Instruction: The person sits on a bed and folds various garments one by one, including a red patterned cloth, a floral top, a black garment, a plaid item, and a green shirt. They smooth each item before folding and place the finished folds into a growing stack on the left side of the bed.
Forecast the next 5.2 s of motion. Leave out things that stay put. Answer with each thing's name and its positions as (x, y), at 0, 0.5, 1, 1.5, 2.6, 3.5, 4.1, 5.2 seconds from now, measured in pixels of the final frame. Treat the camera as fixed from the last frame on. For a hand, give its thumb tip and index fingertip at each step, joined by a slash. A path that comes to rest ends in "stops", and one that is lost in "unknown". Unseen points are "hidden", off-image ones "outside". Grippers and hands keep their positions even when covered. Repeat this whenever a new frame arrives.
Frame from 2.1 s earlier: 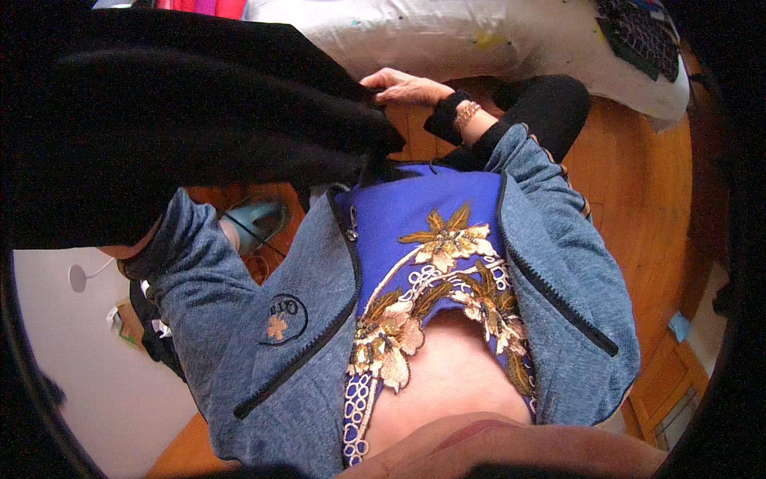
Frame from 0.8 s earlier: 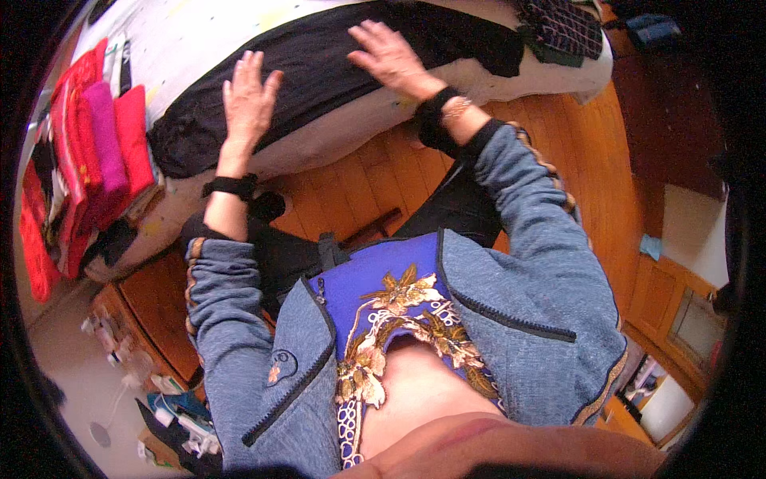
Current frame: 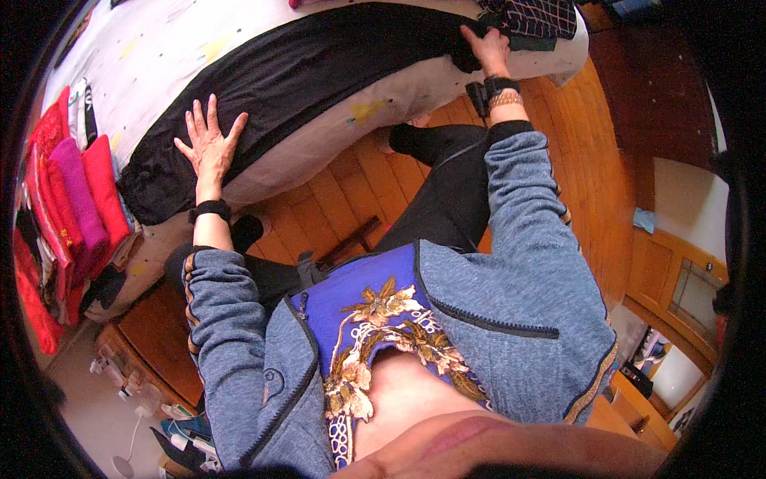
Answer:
black trousers: (299, 66) (301, 79) (275, 103) (258, 115) (274, 116) (288, 94) (271, 106) (277, 114)
right hand: (459, 30)/(491, 28) (471, 20)/(484, 14) outside (320, 59)/(327, 37) (331, 73)/(322, 50) (386, 33)/(389, 21) (281, 57)/(278, 40) (307, 102)/(295, 78)

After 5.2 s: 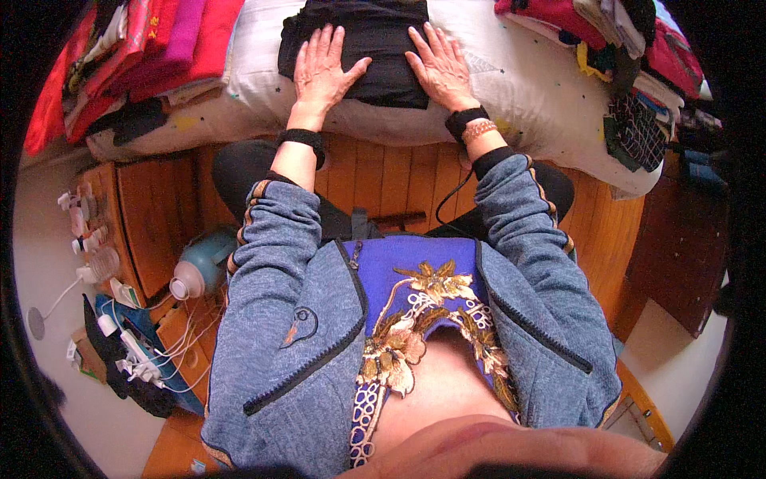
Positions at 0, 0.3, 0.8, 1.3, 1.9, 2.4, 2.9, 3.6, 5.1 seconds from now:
black trousers: (373, 50) (367, 57) (373, 63) (359, 51) (408, 93) (410, 4) (394, 43) (401, 35) (398, 30)
left hand: (366, 61)/(338, 25) (375, 50)/(360, 14) (334, 31)/(315, 4) (313, 46)/(281, 30) (365, 74)/(359, 48) outside (332, 82)/(355, 67) (349, 20)/(338, 3) (371, 38)/(351, 8)
right hand: (408, 57)/(411, 30) (384, 49)/(383, 19) (412, 39)/(430, 15) (388, 59)/(402, 44) (424, 76)/(396, 46) outside (442, 81)/(431, 77) (435, 25)/(443, 7) (418, 41)/(427, 17)

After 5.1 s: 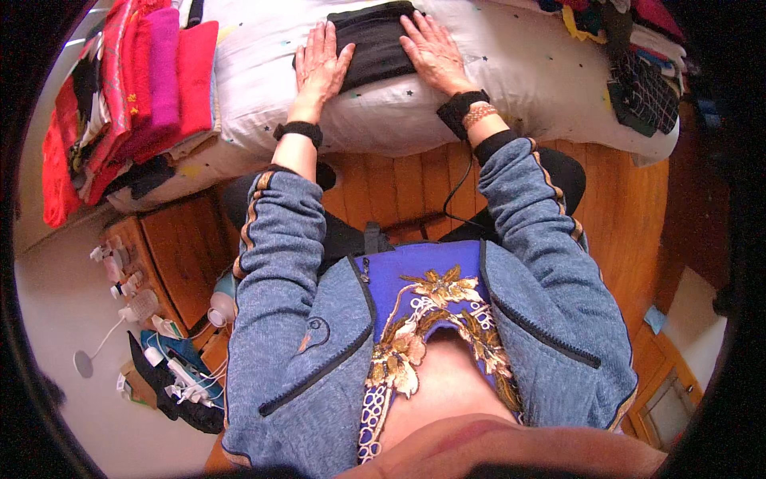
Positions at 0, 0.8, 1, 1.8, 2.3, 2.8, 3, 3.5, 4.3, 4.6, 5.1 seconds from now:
black trousers: (371, 46) (274, 49) (163, 28) (97, 91) (87, 99) (94, 107) stops
navy plaid garment: (647, 96) (647, 96) (647, 96) (647, 96) (647, 96) (647, 96) (640, 79) (641, 87) outside (407, 29) (422, 25)
left hand: (355, 50)/(329, 24) (279, 23)/(283, 17) (154, 16)/(169, 6) (97, 95)/(68, 120) (119, 105)/(111, 85) (305, 101)/(287, 75) (314, 126)/(299, 79) (303, 130)/(292, 84) (317, 107)/(304, 72) (322, 79)/(312, 73) (371, 33)/(355, 32)
right hand: (401, 43)/(404, 17) (461, 71)/(454, 70) (458, 69)/(452, 69) (466, 64)/(463, 67) (472, 48)/(471, 45) (609, 73)/(605, 78) (609, 76)/(600, 83) (623, 81)/(620, 78) (423, 10)/outside (376, 73)/(374, 69) (475, 33)/(488, 32)

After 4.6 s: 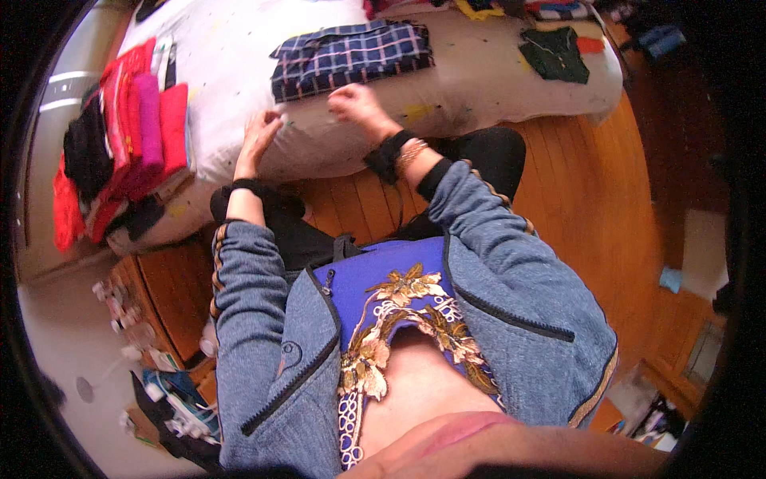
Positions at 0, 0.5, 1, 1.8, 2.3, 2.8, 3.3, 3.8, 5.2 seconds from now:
navy plaid garment: (352, 56) (366, 49) (326, 67) (332, 70) (326, 72) (327, 72) (331, 72) (231, 21) (89, 154)
left hand: (285, 117)/(277, 113) (318, 66)/(309, 68) (274, 97)/(262, 105) (322, 81)/(302, 60) (303, 86)/(292, 72) (323, 83)/(302, 56) (295, 76)/(239, 88) (195, 24)/(200, 19) (214, 103)/(200, 101)
right hand: (330, 103)/(329, 99) (420, 45)/(435, 42) (393, 57)/(402, 49) (371, 67)/(366, 42) (400, 61)/(406, 44) (353, 68)/(349, 43) (429, 81)/(427, 63) (424, 84)/(418, 75) (458, 45)/(471, 35)

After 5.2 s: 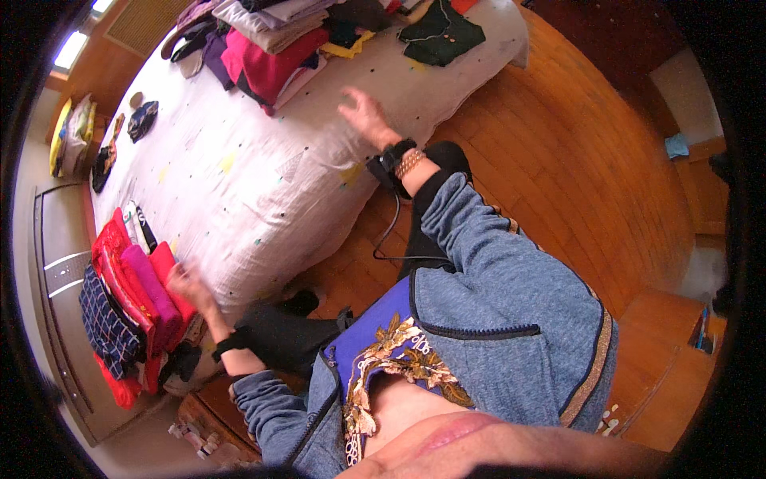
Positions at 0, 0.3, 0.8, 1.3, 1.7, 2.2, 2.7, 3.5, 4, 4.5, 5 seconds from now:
green shirt with white piping: (440, 36) (440, 36) (441, 36) (267, 74) (257, 195) (266, 180) (251, 204) (281, 210) (276, 223) (270, 230) (273, 238)
left hand: (189, 260)/(179, 262) (265, 238)/(243, 246) (267, 240)/(246, 248) (259, 238)/(248, 245) (252, 236)/(251, 240) (259, 234)/(257, 232) (246, 235)/(255, 230) (265, 240)/(263, 236) (267, 241)/(259, 237) (256, 250)/(262, 242) (256, 264)/(255, 261)
right hand: (338, 112)/(344, 95) (442, 51)/(464, 61) (451, 47)/(448, 48) (306, 113)/(297, 97) (302, 205)/(285, 184) (282, 168)/(265, 149) (283, 191)/(270, 196) (311, 183)/(317, 168) (293, 232)/(286, 223) (285, 268)/(275, 264) (251, 202)/(242, 171)

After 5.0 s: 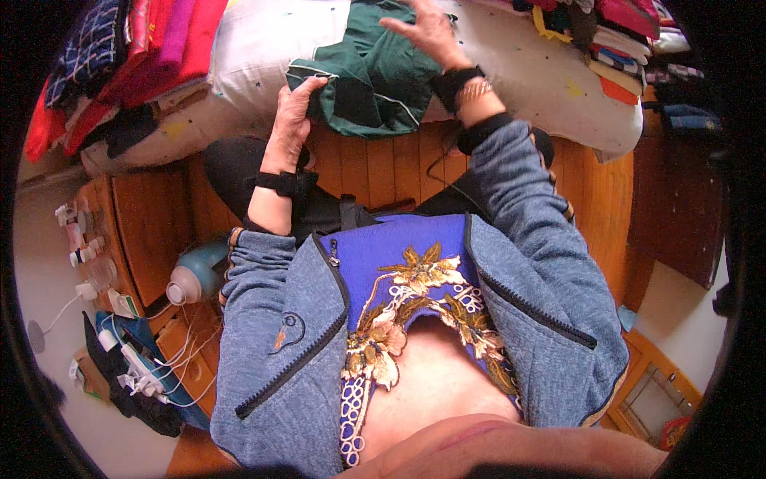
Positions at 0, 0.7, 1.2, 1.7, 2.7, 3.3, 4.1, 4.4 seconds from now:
green shirt with white piping: (373, 72) (375, 24) (387, 40) (394, 43) (396, 56) (396, 56) (398, 64) (390, 62)
left hand: (324, 78)/(323, 76) (213, 27)/(221, 13) (281, 30)/(260, 29) (250, 54)/(240, 49) (354, 47)/(341, 16) (383, 40)/(374, 13) (265, 26)/(251, 31) (257, 25)/(248, 42)
right hand: (379, 24)/outside outside (444, 39)/(458, 32) (362, 18)/(368, 12) (462, 67)/(476, 46) (431, 51)/(444, 28) (523, 54)/(530, 57) (463, 49)/(479, 27)

